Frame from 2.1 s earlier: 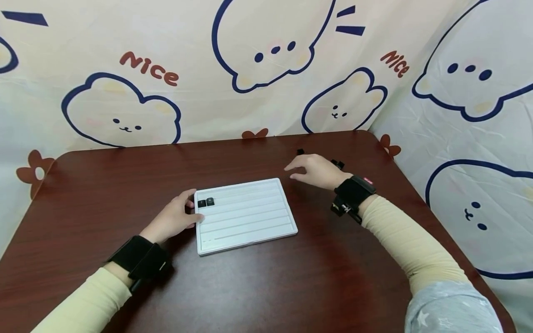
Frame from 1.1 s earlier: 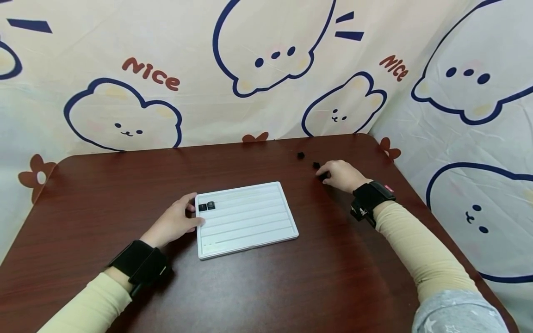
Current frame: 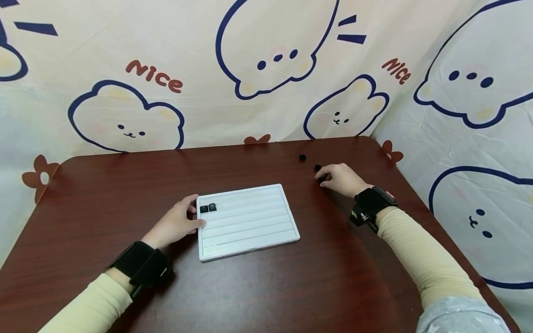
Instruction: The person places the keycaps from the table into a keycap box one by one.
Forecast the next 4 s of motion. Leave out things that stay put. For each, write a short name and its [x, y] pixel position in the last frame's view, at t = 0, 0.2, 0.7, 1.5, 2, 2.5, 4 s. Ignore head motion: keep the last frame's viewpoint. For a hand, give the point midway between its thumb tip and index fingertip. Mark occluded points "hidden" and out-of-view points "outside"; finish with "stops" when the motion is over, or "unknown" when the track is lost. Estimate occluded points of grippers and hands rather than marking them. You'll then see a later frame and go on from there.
black keycap: [321, 179] [320, 179] [319, 180] [312, 183] [307, 184] [302, 186] [275, 192]
right hand: [327, 181] [327, 181] [325, 180] [318, 183] [314, 184] [308, 186] [282, 195]

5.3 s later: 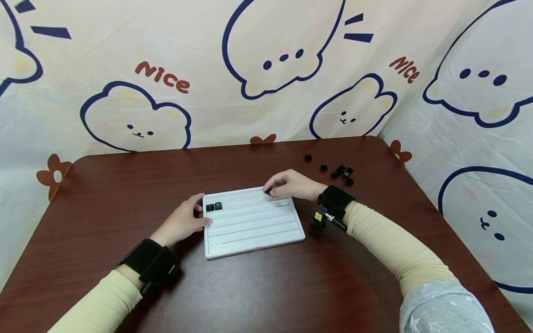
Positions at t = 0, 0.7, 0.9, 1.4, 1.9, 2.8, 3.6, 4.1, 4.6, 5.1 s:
black keycap: [269, 191] [266, 186] [263, 188] [257, 191] [247, 195] [235, 202] [224, 203] stops
right hand: [275, 192] [272, 185] [269, 188] [262, 195] [254, 199] [243, 204] [233, 206] stops

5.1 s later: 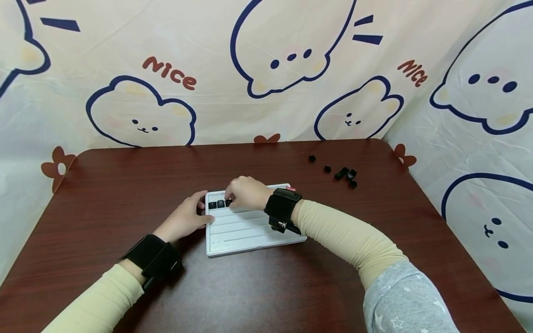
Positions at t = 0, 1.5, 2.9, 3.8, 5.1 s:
right hand: [237, 204] [295, 183] [357, 175] stops

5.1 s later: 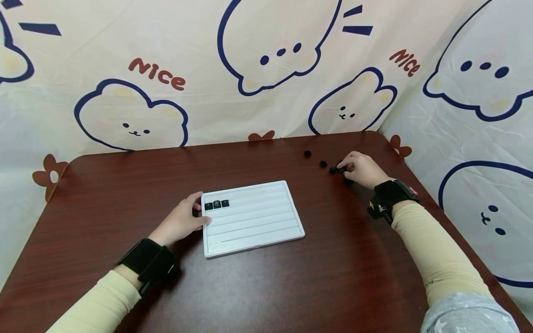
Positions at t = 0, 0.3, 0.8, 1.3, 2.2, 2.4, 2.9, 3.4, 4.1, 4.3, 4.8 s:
black keycap: [342, 169] [341, 171] [335, 173] [327, 174] [321, 173] [318, 175] [307, 177] [296, 178] [282, 184] [277, 186] [260, 189]
right hand: [351, 171] [349, 172] [342, 173] [335, 175] [325, 176] [321, 177] [313, 175] [302, 180] [290, 187] [286, 188] [268, 192]

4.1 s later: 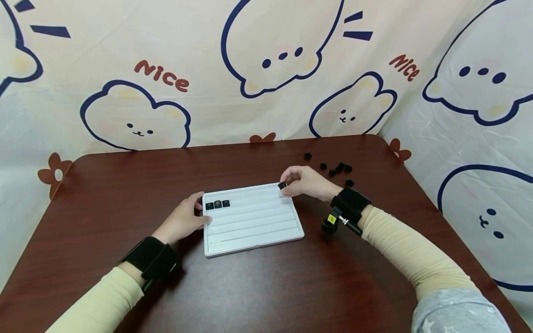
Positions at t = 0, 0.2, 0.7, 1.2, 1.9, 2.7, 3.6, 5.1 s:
black keycap: [282, 185] [277, 187] [261, 189] [246, 194] [233, 199] stops
right hand: [290, 188] [286, 189] [269, 193] [254, 199] [241, 202] [241, 203] [241, 202] [256, 191]

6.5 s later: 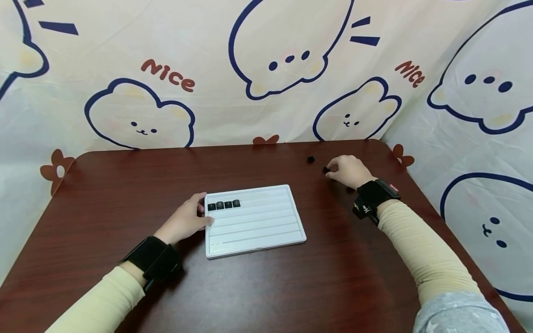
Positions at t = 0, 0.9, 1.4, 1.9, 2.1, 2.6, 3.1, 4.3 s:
black keycap: hidden [337, 176] [337, 178] [337, 179] [336, 179] [333, 180] [330, 183] [321, 180]
right hand: [336, 172] [343, 177] [345, 179] [343, 179] [341, 179] [339, 180] [335, 184] [326, 182]

